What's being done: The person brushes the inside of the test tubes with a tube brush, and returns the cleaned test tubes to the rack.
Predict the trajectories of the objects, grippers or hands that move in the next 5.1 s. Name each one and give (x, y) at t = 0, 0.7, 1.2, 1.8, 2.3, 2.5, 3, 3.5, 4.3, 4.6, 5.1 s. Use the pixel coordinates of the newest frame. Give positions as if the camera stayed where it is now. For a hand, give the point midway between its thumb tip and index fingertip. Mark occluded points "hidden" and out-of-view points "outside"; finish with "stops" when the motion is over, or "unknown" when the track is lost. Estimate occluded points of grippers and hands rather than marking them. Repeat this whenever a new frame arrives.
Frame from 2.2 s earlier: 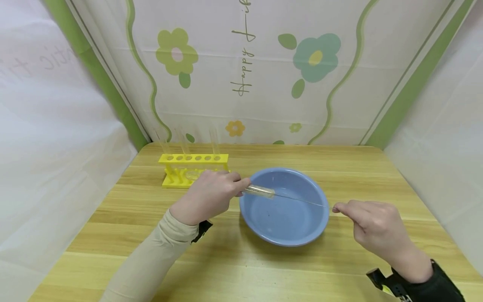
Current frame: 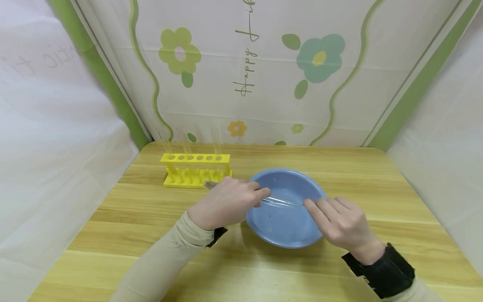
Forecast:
wire tube brush: (261, 197) (258, 190) (258, 188) (258, 185) (263, 186) (266, 187) (272, 191) (277, 195) (286, 202) (292, 205) (303, 210)
clear glass test tube: (248, 195) (245, 185) (246, 182) (244, 179) (241, 176) (241, 177) (236, 177) (235, 179) (232, 183) stops
left hand: (260, 202) (259, 186) (261, 185) (259, 182) (255, 180) (254, 182) (249, 186) (246, 187) (242, 190) (242, 192) (245, 194)
right hand: (314, 202) (303, 206) (297, 217) (303, 216) (312, 216) (314, 216) (317, 216) (321, 216) (330, 219) (337, 223) (352, 226)

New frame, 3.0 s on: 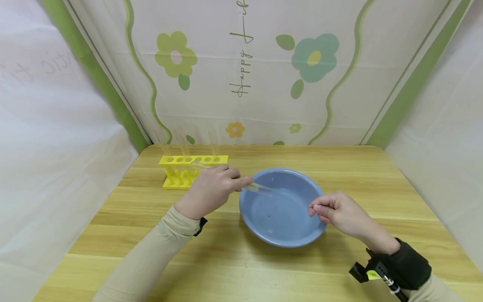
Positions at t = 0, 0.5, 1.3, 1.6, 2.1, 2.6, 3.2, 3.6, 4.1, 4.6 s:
wire tube brush: (269, 190) (274, 194) (283, 201) (289, 204) (300, 209) (320, 213) (320, 211) (316, 207) (312, 204) (309, 205)
clear glass test tube: (232, 178) (231, 180) (228, 183) (228, 184) (226, 184) (218, 180) (240, 186) (214, 165) (169, 132) (194, 138)
left hand: (245, 186) (243, 187) (239, 190) (239, 192) (242, 194) (231, 185) (250, 196) (232, 168) (179, 123) (197, 126)
right hand: (313, 214) (317, 214) (327, 217) (334, 221) (349, 223) (369, 223) (372, 220) (368, 218) (364, 215) (358, 217)

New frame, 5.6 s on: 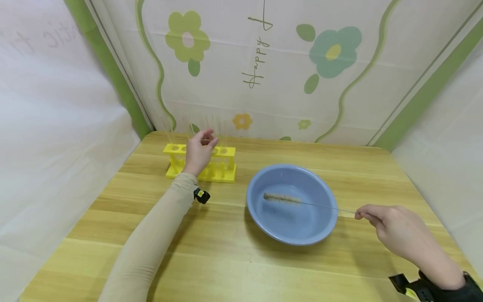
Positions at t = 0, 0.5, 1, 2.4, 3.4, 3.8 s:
wire tube brush: (314, 205) (317, 203) (318, 204) (307, 208) (313, 203) (322, 197)
clear glass test tube: (223, 147) (223, 147) (223, 147) (223, 147) (226, 145) (226, 131)
left hand: (215, 135) (216, 139) (217, 143) (220, 135) (231, 130) (229, 118)
right hand: (363, 218) (366, 217) (364, 219) (348, 215) (353, 216) (367, 216)

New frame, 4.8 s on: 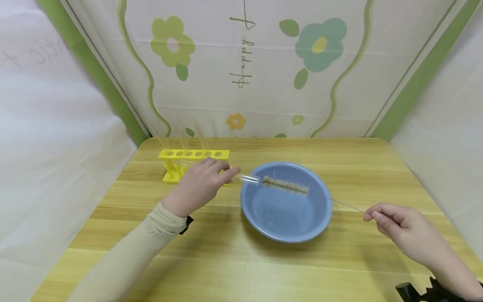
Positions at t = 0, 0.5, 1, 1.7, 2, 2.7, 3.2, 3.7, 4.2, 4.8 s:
wire tube brush: (318, 195) (315, 199) (306, 200) (301, 199) (297, 199) (287, 196) (281, 195) (272, 194) (263, 193) (264, 185)
clear glass test tube: (220, 172) (220, 175) (228, 181) (234, 181) (234, 181) (235, 182) (240, 183) (250, 187) (254, 189) (254, 183)
left hand: (233, 175) (235, 179) (241, 180) (246, 181) (248, 182) (246, 181) (253, 183) (263, 185) (267, 187) (270, 184)
right hand: (373, 219) (370, 221) (360, 219) (356, 216) (351, 215) (338, 209) (332, 206) (319, 209) (305, 206) (317, 192)

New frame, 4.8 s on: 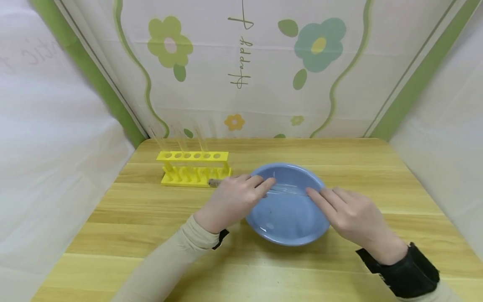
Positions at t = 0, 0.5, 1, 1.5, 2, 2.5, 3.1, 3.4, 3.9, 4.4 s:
wire tube brush: (263, 188) (261, 189) (258, 186) (260, 183) (262, 182) (264, 182) (266, 182) (268, 182) (273, 186) (281, 189)
clear glass test tube: (253, 186) (250, 188) (248, 183) (252, 179) (253, 176) (253, 177) (251, 174) (249, 173) (242, 173) (238, 173)
left hand: (270, 187) (269, 189) (266, 184) (271, 184) (273, 182) (270, 181) (266, 180) (264, 181) (256, 179) (252, 181)
right hand: (317, 195) (311, 200) (307, 207) (309, 214) (307, 218) (310, 215) (319, 210) (323, 209) (327, 209) (340, 207)

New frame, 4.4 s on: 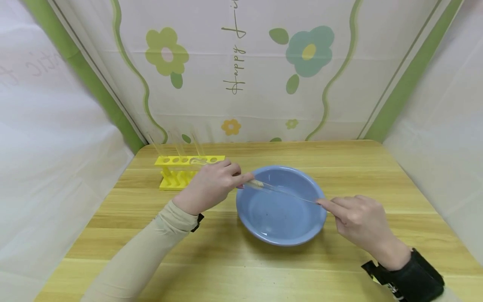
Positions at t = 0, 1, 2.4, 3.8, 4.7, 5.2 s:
wire tube brush: (274, 190) (280, 194) (286, 205) (283, 207) (260, 201) (252, 194)
clear glass test tube: (232, 174) (228, 177) (230, 181) (227, 185) (245, 194) (244, 192)
left hand: (247, 182) (242, 184) (241, 186) (241, 188) (260, 195) (260, 194)
right hand: (330, 205) (341, 204) (344, 217) (333, 219) (306, 223) (296, 231)

